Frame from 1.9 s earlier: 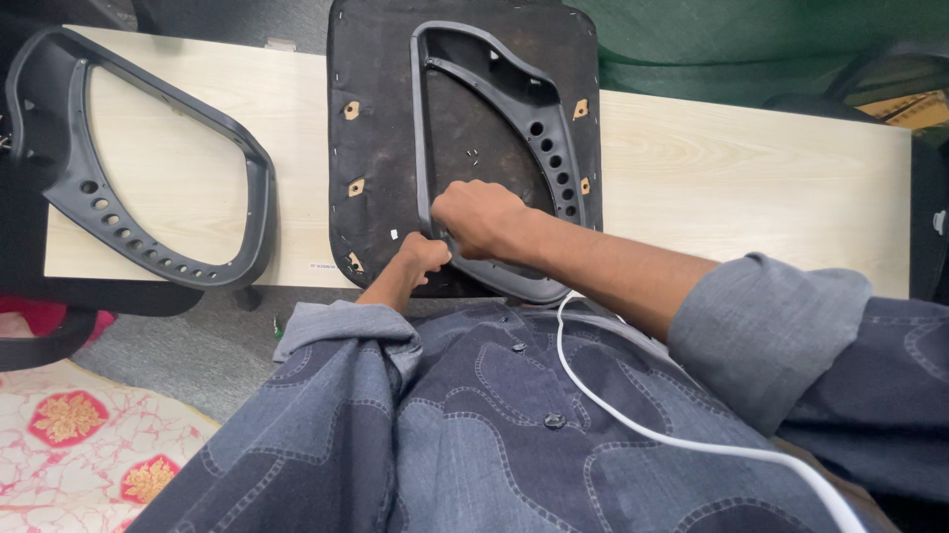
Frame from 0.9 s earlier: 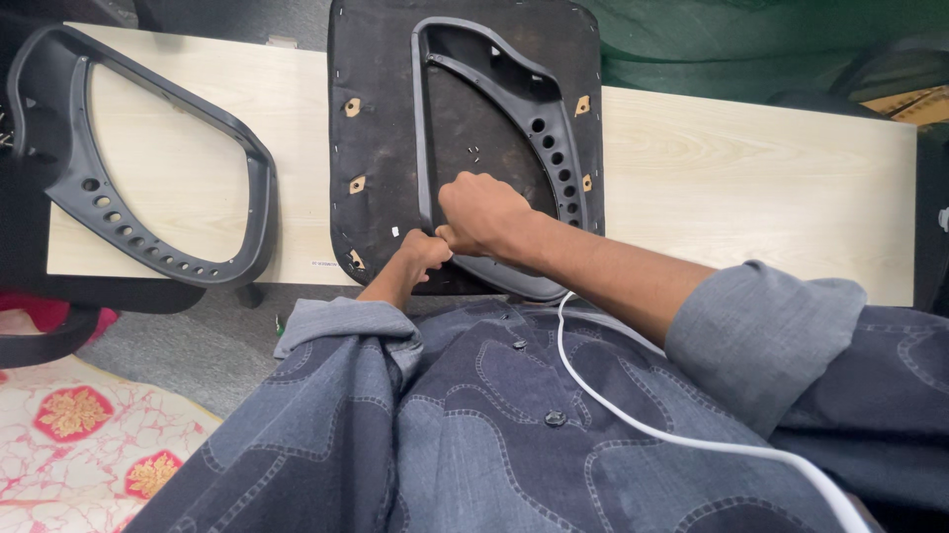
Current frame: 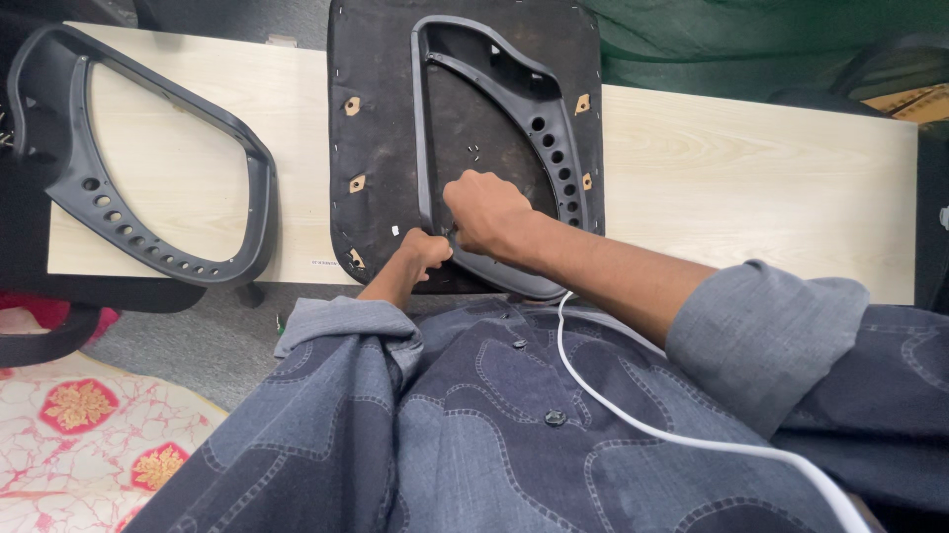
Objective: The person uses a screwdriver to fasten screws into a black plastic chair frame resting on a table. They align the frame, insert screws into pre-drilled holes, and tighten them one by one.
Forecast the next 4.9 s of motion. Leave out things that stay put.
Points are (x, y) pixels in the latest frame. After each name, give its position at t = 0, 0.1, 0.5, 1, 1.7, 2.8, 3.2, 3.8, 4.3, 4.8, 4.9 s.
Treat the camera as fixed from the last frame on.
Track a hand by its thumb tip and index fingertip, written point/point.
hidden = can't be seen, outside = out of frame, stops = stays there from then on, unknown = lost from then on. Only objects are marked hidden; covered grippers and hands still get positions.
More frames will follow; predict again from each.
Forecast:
right hand: (463, 227)/(466, 214) (464, 218)/(464, 216) (461, 236)/(471, 221) (470, 233)/(463, 226) (462, 237)/(479, 221) (474, 234)/(462, 232) (456, 227)/(478, 232) (458, 242)/(466, 230) (468, 232)/(463, 227) (465, 233)/(479, 231) (464, 233)/(480, 236)

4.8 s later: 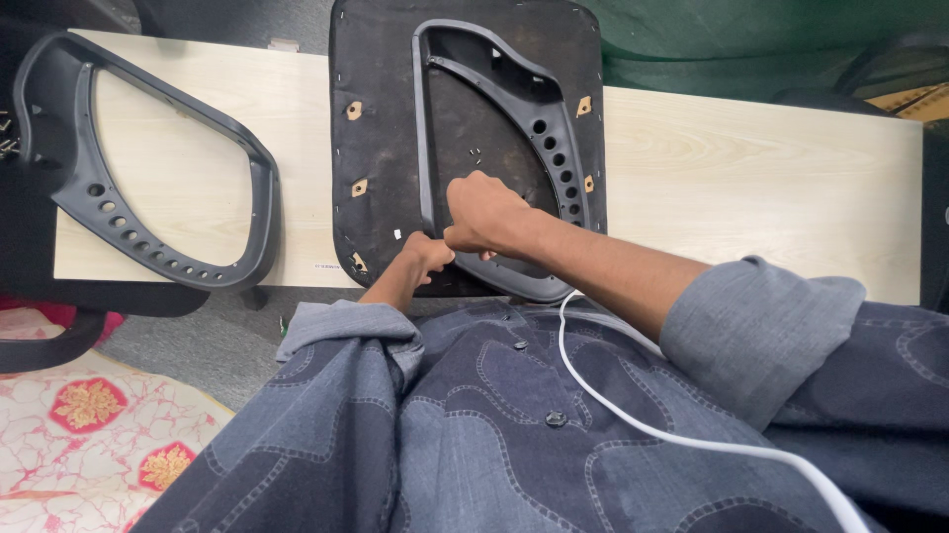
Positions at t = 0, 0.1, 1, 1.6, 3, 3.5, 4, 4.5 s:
left hand: (450, 256)/(442, 254) (450, 256)/(441, 252) (448, 255)/(441, 249) (448, 255)/(440, 253) (462, 238)/(441, 242) (460, 233)/(435, 237) (421, 210)/(434, 232) (422, 208)/(436, 234)
right hand: (465, 234)/(479, 232) (464, 234)/(480, 237) (472, 237)/(472, 229) (462, 231)/(484, 239) (459, 235)/(452, 220) (441, 222)/(473, 207) (464, 227)/(450, 214) (453, 214)/(486, 210)

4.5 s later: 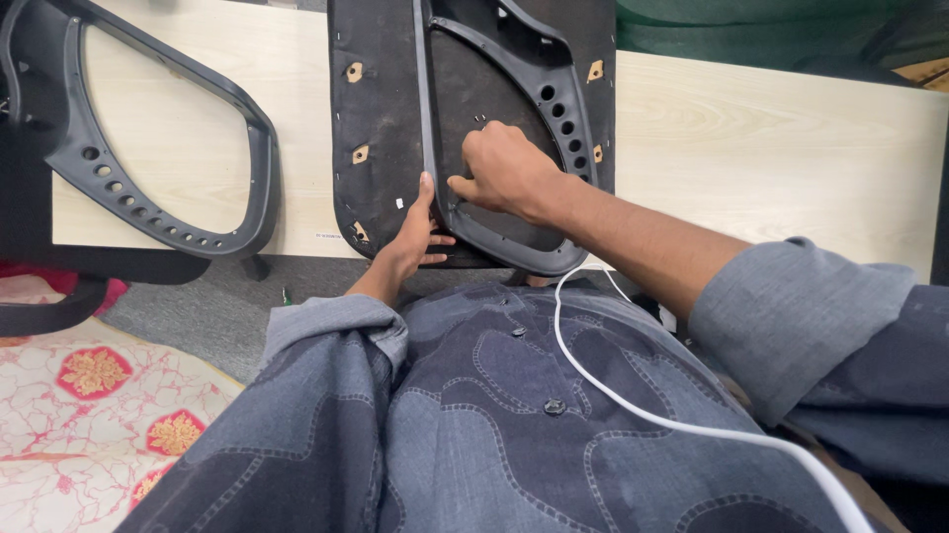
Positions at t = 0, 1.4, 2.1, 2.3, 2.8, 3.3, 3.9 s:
right hand: (455, 184)/(490, 180) (466, 212)/(452, 199) (467, 206)/(450, 186) (463, 211)/(452, 192) (474, 208)/(455, 194) (457, 203)/(472, 203) (464, 207)/(469, 202)

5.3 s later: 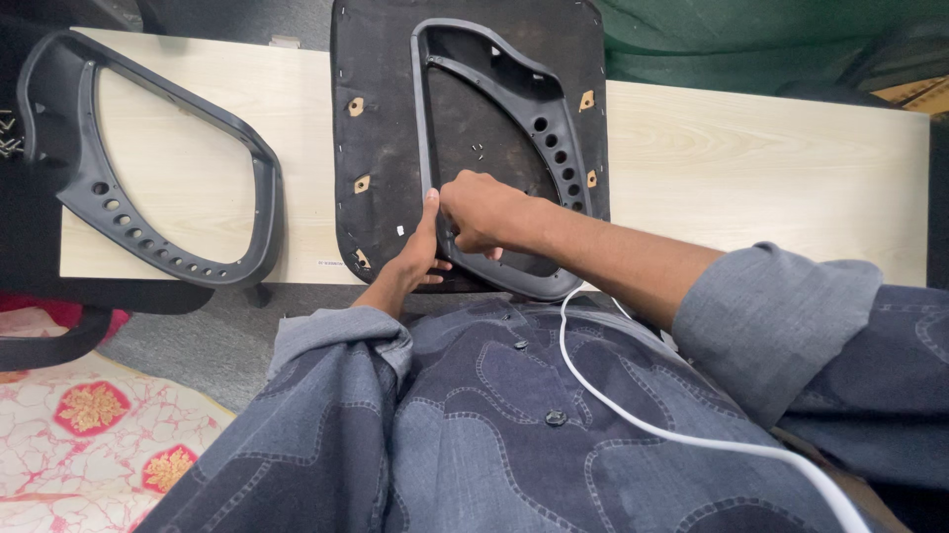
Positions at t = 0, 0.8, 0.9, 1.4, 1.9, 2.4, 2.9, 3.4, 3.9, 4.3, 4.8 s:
black plastic armrest frame: (538, 138) (538, 139) (538, 138) (538, 139) (538, 141) (538, 140) (537, 135) (532, 140) (525, 152) (528, 146) (535, 154)
red and black screwdriver: hidden hidden hidden hidden hidden hidden (488, 204) (495, 221) (532, 224) (556, 235) (565, 246)
left hand: (431, 194)/(443, 225) (428, 194)/(446, 226) (428, 194)/(442, 227) (429, 194)/(443, 227) (430, 196)/(444, 230) (441, 200)/(457, 242) (469, 254)/(461, 250) (464, 259)/(454, 263) (431, 240)/(414, 244) (421, 212)/(387, 198) (474, 191)/(470, 189)
right hand: (479, 233)/(474, 234) (466, 230)/(456, 216) (472, 231)/(470, 224) (470, 228)/(457, 212) (453, 217)/(484, 231) (467, 212)/(505, 233) (477, 207)/(509, 220) (500, 225)/(500, 211) (538, 234)/(542, 214) (568, 247)/(568, 228) (577, 257)/(578, 242)

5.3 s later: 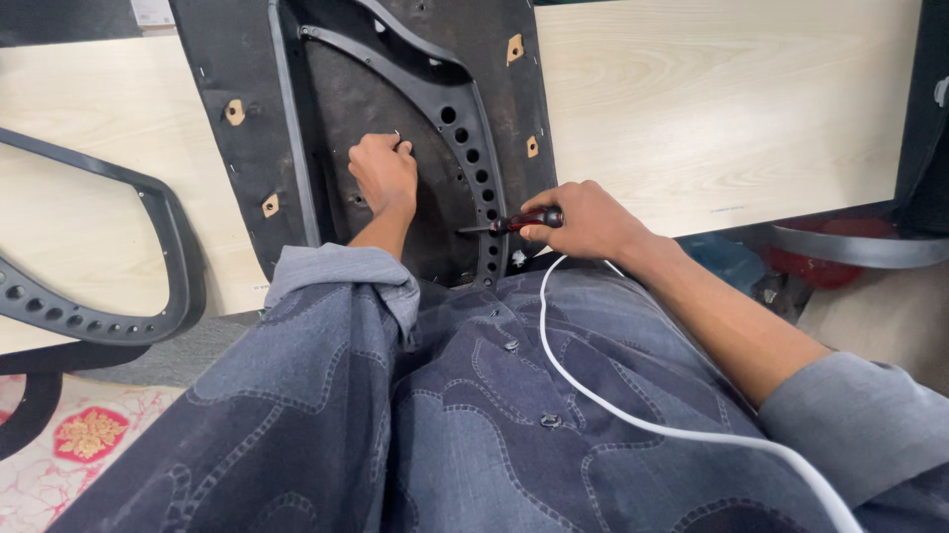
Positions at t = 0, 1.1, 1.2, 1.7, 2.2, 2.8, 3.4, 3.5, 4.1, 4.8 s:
red and black screwdriver: (513, 222) (517, 214) (518, 214) (513, 214) (515, 213) (512, 204) (514, 175) (509, 174) (495, 177) (508, 182)
small screw: hidden hidden hidden hidden hidden hidden (408, 144) (404, 140) (377, 137) (389, 150)
left hand: (406, 145)/(399, 139) (400, 140)/(389, 110) (394, 143)/(395, 122) (398, 145)/(398, 146) (396, 146)/(391, 144) (396, 139)/(388, 141) (397, 132)/(404, 138) (391, 129)/(401, 132) (363, 133)/(375, 132) (378, 145)/(385, 147)
right hand: (527, 235)/(525, 210) (527, 229)/(526, 206) (530, 230)/(528, 207) (523, 229)/(523, 206) (524, 227)/(526, 203) (525, 217)/(528, 197) (539, 192)/(533, 178) (539, 194)/(532, 179) (526, 210)/(517, 175) (536, 220)/(528, 174)

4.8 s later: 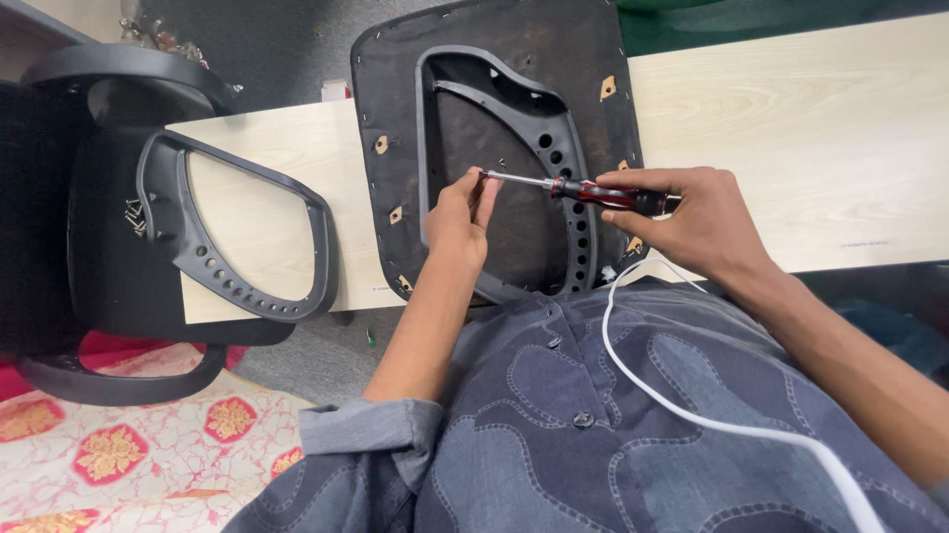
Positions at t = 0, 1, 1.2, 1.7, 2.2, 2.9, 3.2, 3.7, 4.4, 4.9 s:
red and black screwdriver: (581, 190) (593, 199) (602, 199) (631, 211) (632, 222) (607, 252) (596, 258) (591, 257) (587, 252) (578, 250)
small screw: (483, 173) (508, 156) (514, 156) (548, 186) (561, 222) hidden hidden hidden hidden hidden
left hand: (474, 169)/(481, 171) (500, 153)/(509, 153) (505, 159)/(517, 154) (529, 239)/(532, 228) (547, 302)/(551, 267) (557, 298)/(547, 272) (557, 298)/(549, 272) (558, 298)/(550, 272) (556, 302)/(559, 271) (557, 302)/(559, 273)
right hand: (610, 222)/(601, 181) (621, 229)/(624, 218) (631, 223)/(626, 212) (656, 236)/(658, 218) (646, 242)/(651, 216) (608, 266)/(614, 239) (594, 277)/(603, 247) (588, 271)/(594, 243) (599, 274)/(589, 243) (567, 252)/(587, 243)

